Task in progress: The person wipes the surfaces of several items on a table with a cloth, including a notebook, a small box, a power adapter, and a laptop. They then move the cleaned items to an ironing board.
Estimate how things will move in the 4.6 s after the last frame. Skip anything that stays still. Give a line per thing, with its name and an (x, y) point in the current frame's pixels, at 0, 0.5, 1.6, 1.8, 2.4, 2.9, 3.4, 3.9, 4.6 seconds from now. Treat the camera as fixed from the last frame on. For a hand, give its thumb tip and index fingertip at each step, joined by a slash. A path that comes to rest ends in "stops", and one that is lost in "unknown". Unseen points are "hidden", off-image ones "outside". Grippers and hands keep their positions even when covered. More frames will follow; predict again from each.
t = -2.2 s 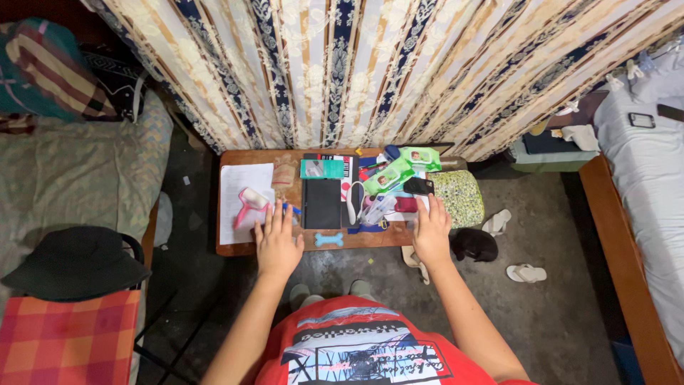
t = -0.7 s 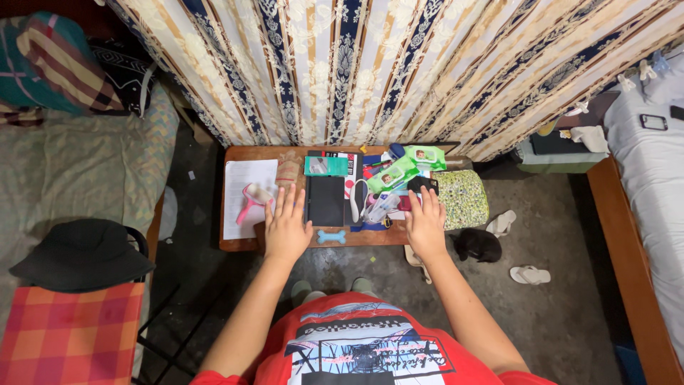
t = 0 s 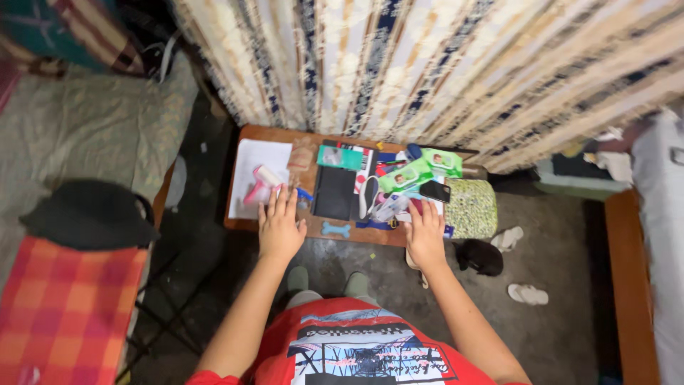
brown cloth: hidden (269, 228) (297, 242) (309, 240) (348, 228) (350, 242) (366, 254) (401, 231) (427, 272)
clear plastic cup with toothpaste and toothbrushes: (389, 209) (389, 209) (389, 209) (389, 209) (389, 209) (389, 209) (389, 209) (389, 209) (401, 226)
left hand: (303, 224)/(292, 190) (244, 265)/(233, 243) (289, 244)/(290, 239) (295, 238)/(298, 235) (298, 207)/(319, 204) (315, 240)/(326, 225) (313, 242)/(332, 243) (398, 256)/(403, 234) (392, 231)/(386, 222)
right hand: (406, 224)/(412, 203) (301, 255)/(293, 239) (302, 240)/(302, 235) (317, 241)/(316, 236) (408, 215)/(392, 212) (381, 246)/(377, 235) (432, 249)/(427, 248) (403, 266)/(398, 244) (427, 278)/(438, 259)

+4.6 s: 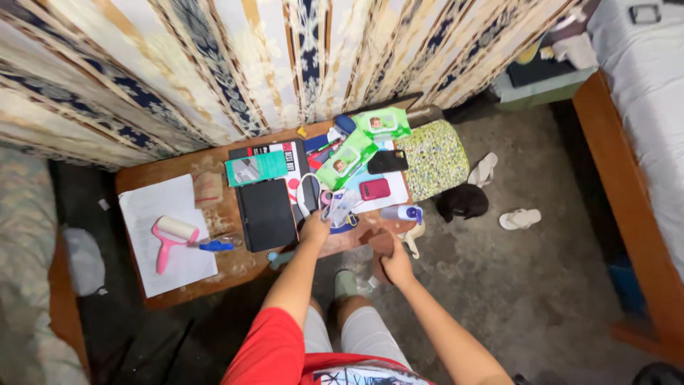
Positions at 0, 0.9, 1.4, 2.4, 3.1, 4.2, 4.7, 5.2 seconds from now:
brown cloth: (382, 250) (267, 317) outside outside (222, 316) (239, 299) (230, 292) (211, 303)
clear plastic cup with toothpaste and toothbrushes: (339, 209) (245, 272) outside outside outside stops
pink lint roller: (172, 236) (172, 236) (172, 236) (172, 236) (172, 236) (198, 252) (172, 273) (167, 274)
white paper sheets: (167, 234) (167, 234) (167, 234) (167, 234) (167, 234) (205, 246) (174, 287) (164, 286)
left hand: (329, 219)/(321, 210) (242, 285)/(238, 273) outside outside outside (208, 267)/(208, 265) (191, 282)/(189, 276) (190, 281)/(186, 283)
right hand: (384, 257)/(388, 231) (289, 311)/(258, 306) outside outside (236, 320)/(220, 307) (247, 296)/(232, 282) (231, 287)/(221, 278) (209, 295)/(201, 290)

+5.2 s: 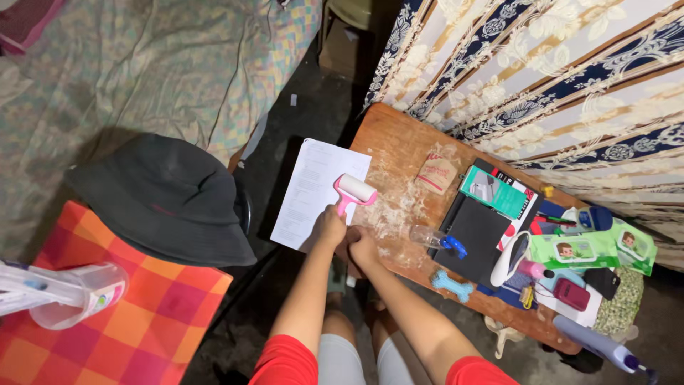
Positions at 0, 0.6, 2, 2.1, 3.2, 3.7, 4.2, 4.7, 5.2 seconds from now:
brown cloth: (348, 249) (353, 240) (409, 373) (409, 382) outside outside outside outside (304, 383)
pink lint roller: (352, 194) (341, 189) outside outside outside stops
white paper sheets: (318, 196) (328, 196) (377, 347) (377, 356) outside outside outside stops
left hand: (346, 212)/(337, 210) (338, 210)/(333, 206) (227, 379)/(206, 380) (225, 366)/(202, 367) outside outside outside outside outside
right hand: (354, 240)/(348, 229) (358, 229)/(347, 215) (401, 366)/(390, 338) (399, 369)/(388, 342) outside outside outside outside outside

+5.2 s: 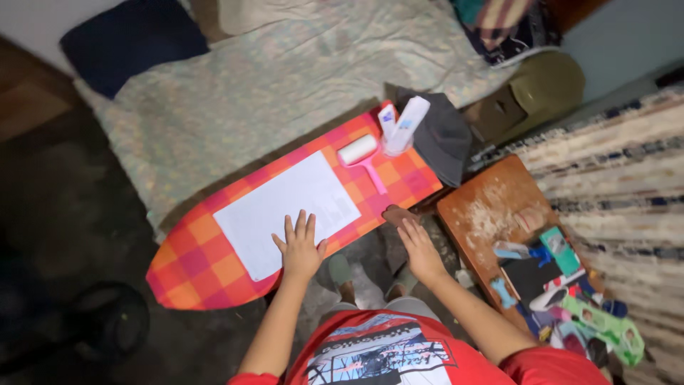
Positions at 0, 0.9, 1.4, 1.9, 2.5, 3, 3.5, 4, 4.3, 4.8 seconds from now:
brown cloth: (398, 222) (534, 276) (544, 286) (517, 268) (439, 212) (404, 176) (409, 177) (405, 175) stops
clear spray bottle with blue trigger: (520, 252) (520, 252) (496, 217) (511, 235) (384, 176) (346, 97) (348, 103) (348, 101) (338, 109) (349, 106)
left hand: (324, 241)/(311, 216) (504, 236)/(513, 226) (500, 212)/(497, 212) (495, 231)/(494, 224) (358, 166)/(351, 154) (336, 93)/(335, 79) (341, 104)/(341, 88) (344, 114)/(330, 79) (339, 123)/(333, 107) (346, 129)/(335, 112)
right hand: (412, 250)/(400, 226) (536, 300)/(538, 280) (546, 313)/(546, 293) (535, 290)/(527, 270) (459, 233)/(447, 214) (428, 198)/(414, 180) (430, 196)/(417, 178) stops

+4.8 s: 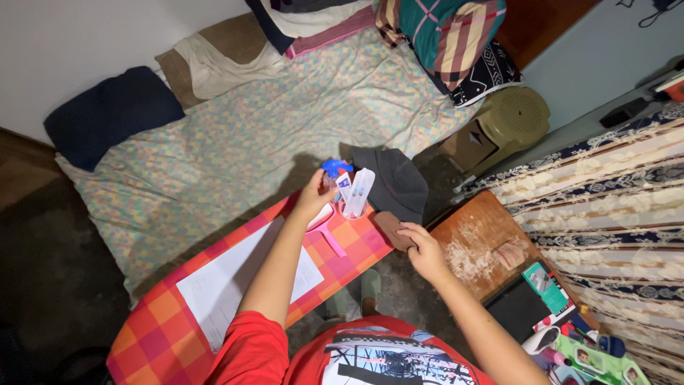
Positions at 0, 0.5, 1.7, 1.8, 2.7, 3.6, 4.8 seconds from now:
brown cloth: (391, 230) (408, 232) outside outside (584, 376) (583, 322) (574, 350)
clear spray bottle with blue trigger: (333, 175) (364, 175) stops
blue lotion pump bottle: hidden hidden outside outside outside (506, 323) (520, 317)
left hand: (337, 189)/(327, 173) (347, 209)/(331, 180) outside/(589, 383) outside outside/(577, 380) (516, 346)/(518, 315) (530, 345)/(516, 318)
right hand: (416, 249)/(401, 232) (429, 253)/(417, 235) outside outside outside (588, 333)/(598, 335) (596, 342)/(585, 322)

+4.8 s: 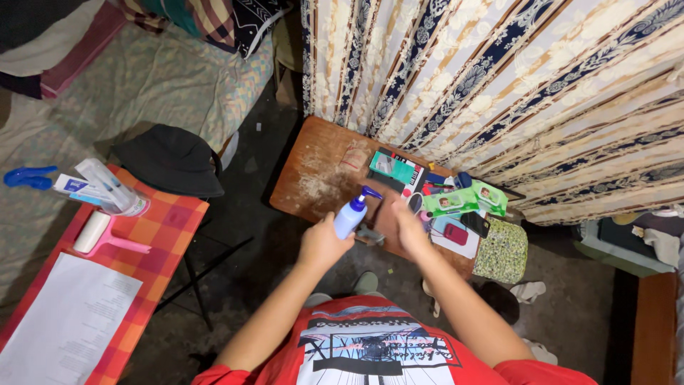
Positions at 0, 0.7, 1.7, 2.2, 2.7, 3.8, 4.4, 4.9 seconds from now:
brown cloth: (389, 217) (371, 214) (382, 207) (374, 214) (361, 208) (318, 228) (329, 247) (266, 286)
blue lotion pump bottle: (349, 217) (354, 240) (344, 253) (341, 222) (361, 195) (297, 222) (277, 270) (199, 338)
left hand: (353, 236)/(335, 222) (369, 246)/(360, 228) (349, 262)/(357, 240) (355, 230)/(346, 210) (365, 226)/(349, 204) (312, 220)/(299, 197) (283, 265)/(252, 246) (221, 339)/(174, 329)
right hand: (396, 200)/(388, 189) (371, 201)/(373, 199) (395, 199)/(381, 196) (391, 194)/(379, 189) (351, 203)/(370, 180) (308, 254)/(324, 205) (319, 226)/(297, 238) (250, 264)/(237, 289)

